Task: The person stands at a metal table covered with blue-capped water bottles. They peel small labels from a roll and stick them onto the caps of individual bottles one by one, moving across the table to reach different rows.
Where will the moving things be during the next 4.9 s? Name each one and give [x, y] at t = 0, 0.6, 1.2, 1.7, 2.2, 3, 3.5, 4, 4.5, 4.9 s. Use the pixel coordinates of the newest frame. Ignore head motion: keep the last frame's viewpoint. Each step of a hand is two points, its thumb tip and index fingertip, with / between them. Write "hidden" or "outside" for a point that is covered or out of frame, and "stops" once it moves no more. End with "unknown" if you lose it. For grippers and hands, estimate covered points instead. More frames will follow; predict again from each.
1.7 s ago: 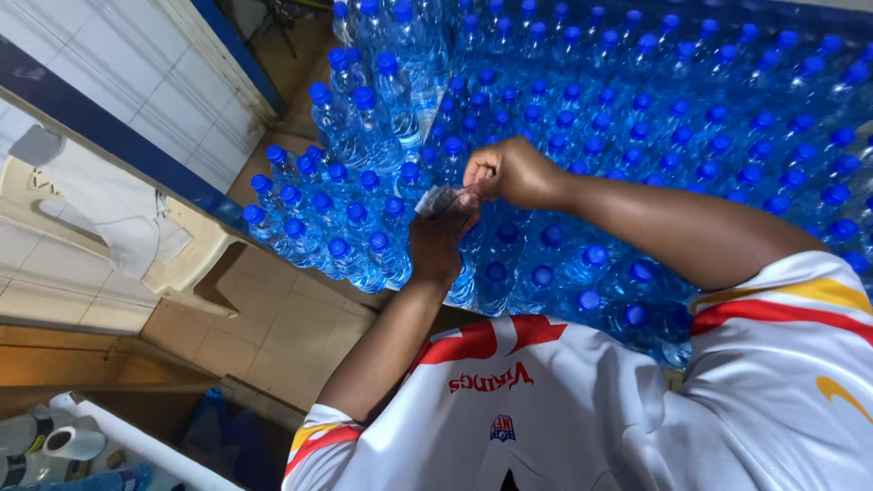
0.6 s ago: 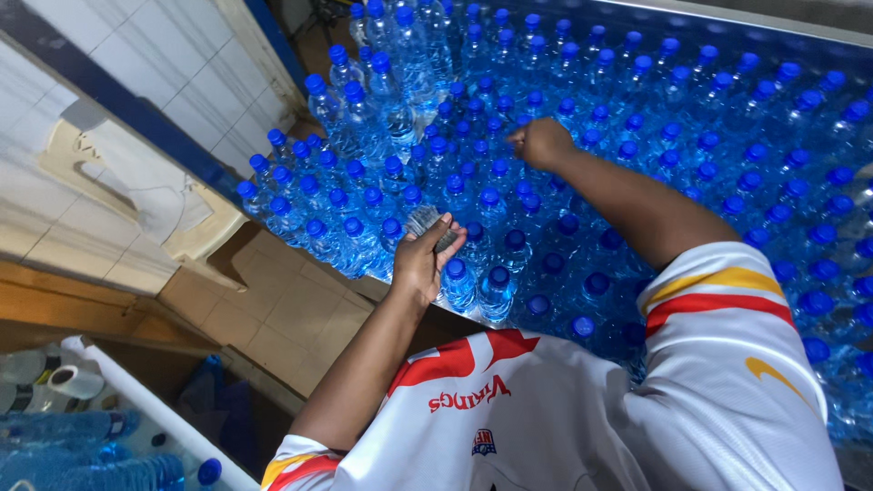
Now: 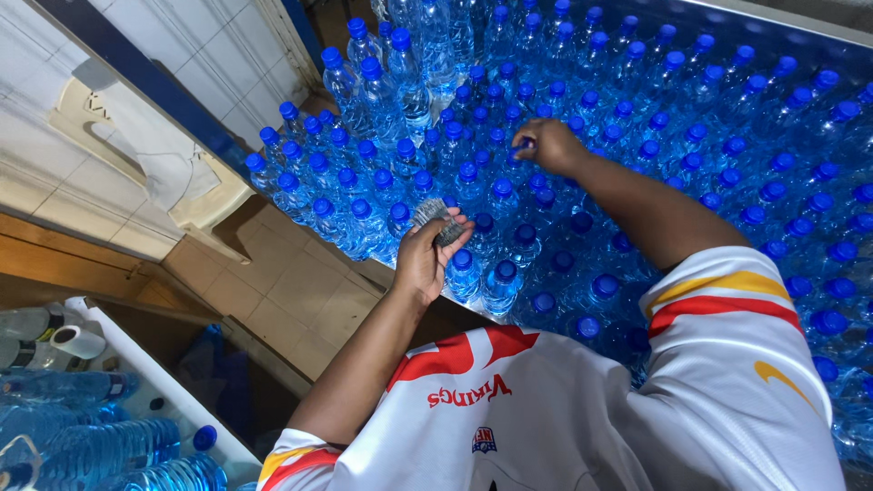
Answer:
bundle of clear plastic cap labels: [438, 221] [439, 226] [563, 299] [675, 367] [753, 397] [517, 240] [431, 186] [433, 167] [440, 156] [446, 158]
clear plastic cap label: hidden hidden hidden hidden hidden [609, 222] [531, 131] hidden hidden hidden
left hand: [451, 223]/[457, 216] [450, 226]/[461, 216] [583, 338]/[589, 330] [701, 416]/[695, 397] [797, 442]/[800, 426] [544, 249]/[542, 236] [439, 190]/[451, 184] [446, 171]/[453, 166] [466, 164]/[465, 161] [465, 168]/[467, 169]
right hand: [498, 166]/[499, 149] [520, 141]/[525, 92] [573, 334]/[592, 322] [698, 408]/[720, 402] [796, 433]/[806, 424] [611, 223]/[603, 217] [508, 124]/[513, 122] [482, 148]/[511, 119] [465, 162]/[457, 157] [472, 156]/[462, 149]

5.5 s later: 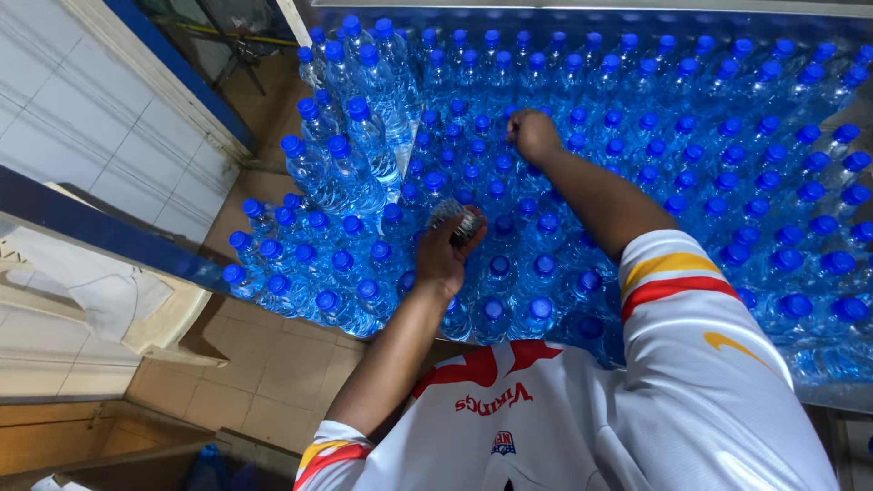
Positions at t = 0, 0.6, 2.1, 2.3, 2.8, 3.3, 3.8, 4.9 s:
bundle of clear plastic cap labels: [454, 221] [457, 211] [472, 229] [470, 228] [460, 217] [497, 212] [485, 222] [556, 226]
clear plastic cap label: hidden hidden hidden hidden hidden [522, 198] [552, 182] hidden
left hand: [461, 216]/[469, 209] [465, 213]/[465, 208] [483, 232]/[486, 224] [482, 229]/[485, 223] [481, 216]/[473, 211] [520, 214]/[515, 209] [512, 221]/[507, 221] [574, 227]/[572, 217]
right hand: [494, 130]/[495, 130] [471, 168]/[462, 152] [497, 105]/[508, 92] [487, 115]/[494, 78] [497, 194]/[476, 174] [529, 205]/[527, 195] [543, 194]/[535, 181] [681, 250]/[660, 203]

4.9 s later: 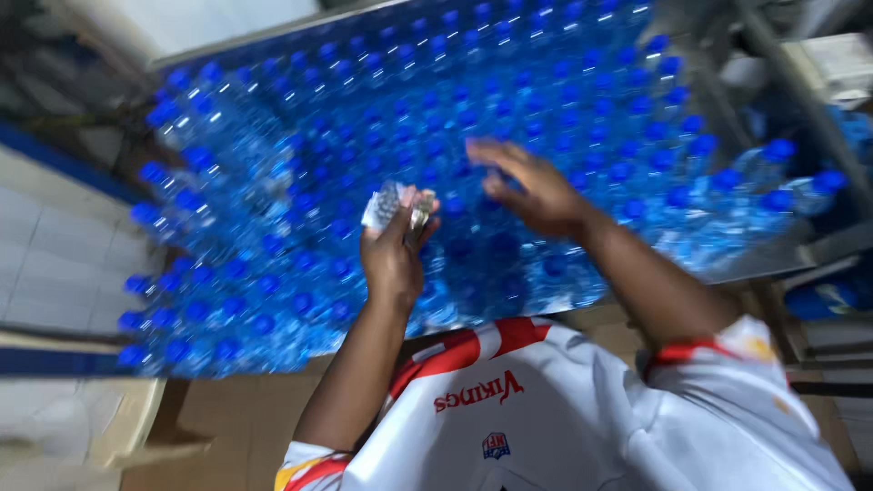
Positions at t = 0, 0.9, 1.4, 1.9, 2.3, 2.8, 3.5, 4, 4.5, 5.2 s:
bundle of clear plastic cap labels: [397, 209] outside outside outside [711, 106] [575, 201] [379, 242] [343, 223] [329, 232] [344, 232]
clear plastic cap label: hidden hidden hidden hidden hidden hidden [404, 226] [389, 176] [397, 151] hidden
left hand: [410, 204]/[411, 196] outside outside outside [742, 101]/[718, 100] [609, 199]/[592, 192] [407, 241]/[407, 233] [358, 224]/[360, 217] [346, 228]/[354, 224] [355, 225]/[351, 219]
right hand: [486, 195]/[467, 160] outside outside [758, 44]/[750, 35] [747, 125]/[746, 100] [614, 195]/[611, 180] [417, 233]/[406, 219] [387, 169]/[376, 167] [382, 156]/[385, 158] [352, 173]/[340, 139]

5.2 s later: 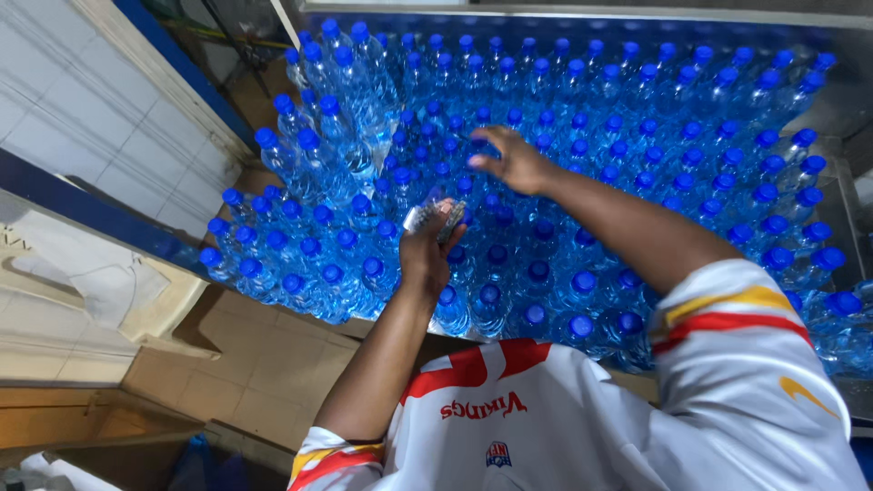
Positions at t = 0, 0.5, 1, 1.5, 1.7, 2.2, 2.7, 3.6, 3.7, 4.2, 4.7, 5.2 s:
bundle of clear plastic cap labels: [432, 218] [446, 211] [468, 211] [478, 220] [476, 224] [480, 220] [498, 218] [499, 215] [503, 218] [499, 226] [494, 219] [479, 224]
clear plastic cap label: hidden [474, 194] [504, 216] [532, 184] hidden hidden hidden hidden hidden hidden hidden hidden
clear plastic cap label: hidden hidden hidden hidden hidden hidden [522, 196] [561, 166] [564, 158] hidden hidden hidden
left hand: [445, 216]/[443, 209] [474, 211]/[467, 207] [503, 217]/[492, 214] [501, 211]/[497, 211] [495, 214]/[492, 213] [499, 215]/[487, 209] [528, 211]/[514, 208] [530, 207]/[517, 204] [530, 208]/[521, 206] [515, 216]/[514, 211] [508, 215]/[499, 207] [495, 215]/[484, 211]
right hand: [464, 168]/[463, 133] [475, 208]/[465, 193] [517, 214]/[499, 213] [516, 196]/[517, 185] [519, 189]/[521, 184] [506, 220]/[496, 193] [525, 216]/[520, 204] [561, 163]/[546, 159] [551, 165]/[543, 159] [538, 178]/[530, 161] [512, 192]/[501, 162] [499, 181]/[486, 156]

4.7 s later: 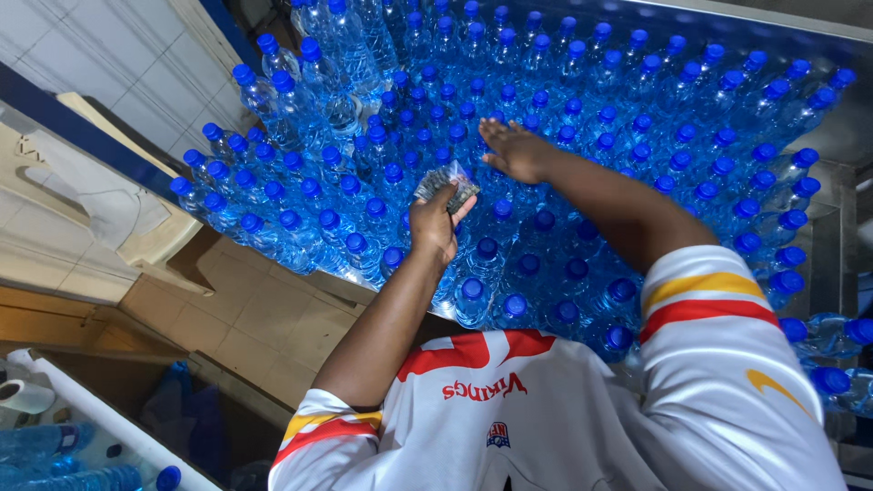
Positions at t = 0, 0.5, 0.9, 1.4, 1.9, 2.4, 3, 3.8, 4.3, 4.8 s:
bundle of clear plastic cap labels: [446, 185] [430, 188] [430, 188] [429, 189] [451, 203] [441, 209] [498, 314] [547, 293] [514, 282] [505, 283]
clear plastic cap label: hidden hidden hidden [461, 156] [496, 110] hidden hidden hidden hidden hidden
clear plastic cap label: hidden hidden hidden hidden hidden hidden hidden [589, 313] [560, 118] hidden
left hand: [460, 183]/[455, 174] [446, 181]/[438, 176] [453, 179]/[443, 177] [451, 183]/[445, 181] [467, 201]/[469, 193] [448, 207]/[453, 201] [525, 350]/[524, 341] [589, 314]/[573, 295] [528, 277]/[530, 268] [516, 279]/[514, 268]
right hand: [473, 162]/[469, 131] [455, 147]/[448, 120] [444, 175]/[443, 170] [480, 149]/[456, 153] [482, 116]/[486, 106] [467, 120]/[484, 71] [528, 344]/[537, 336] [612, 330]/[598, 324] [550, 123]/[542, 119] [522, 130]/[518, 114]

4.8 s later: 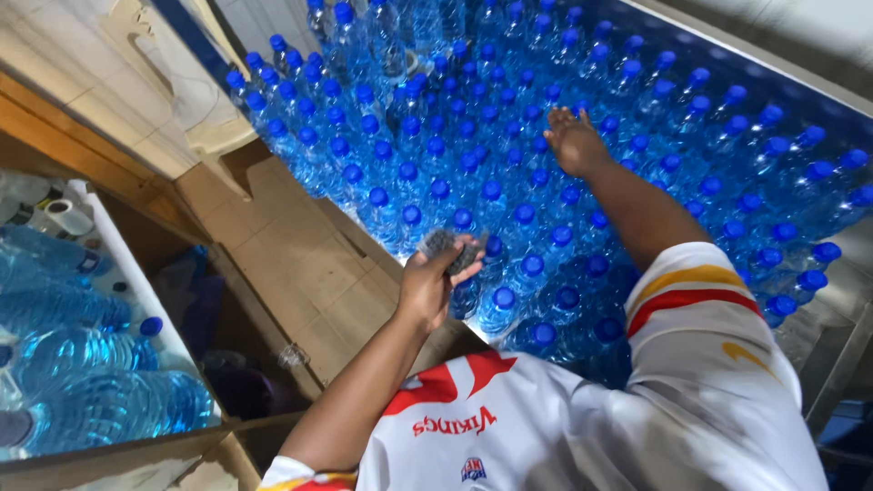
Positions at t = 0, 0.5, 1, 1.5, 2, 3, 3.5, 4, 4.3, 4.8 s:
bundle of clear plastic cap labels: [453, 251] [438, 242] [437, 244] [451, 251] [461, 248] [426, 239] [420, 242] [449, 258] stops
clear plastic cap label: hidden hidden [470, 245] [589, 104] hidden hidden hidden hidden hidden hidden
clear plastic cap label: hidden hidden hidden hidden hidden hidden [445, 223] [548, 97] [559, 94] hidden
left hand: [462, 251]/[467, 242] [468, 240]/[463, 239] [465, 246]/[461, 242] [478, 261]/[479, 252] [472, 253]/[485, 244] [451, 234]/[446, 231] [451, 233]/[445, 233] [475, 258]/[477, 251] [483, 265]/[485, 259] [484, 263]/[485, 256]
right hand: [533, 127]/[538, 113] [469, 247]/[461, 236] [484, 252]/[471, 241] [594, 90]/[574, 96] [557, 100]/[566, 80] [451, 226]/[439, 219] [456, 227]/[449, 215] [526, 81]/[527, 78] [544, 84]/[538, 77] [525, 90]/[534, 63]

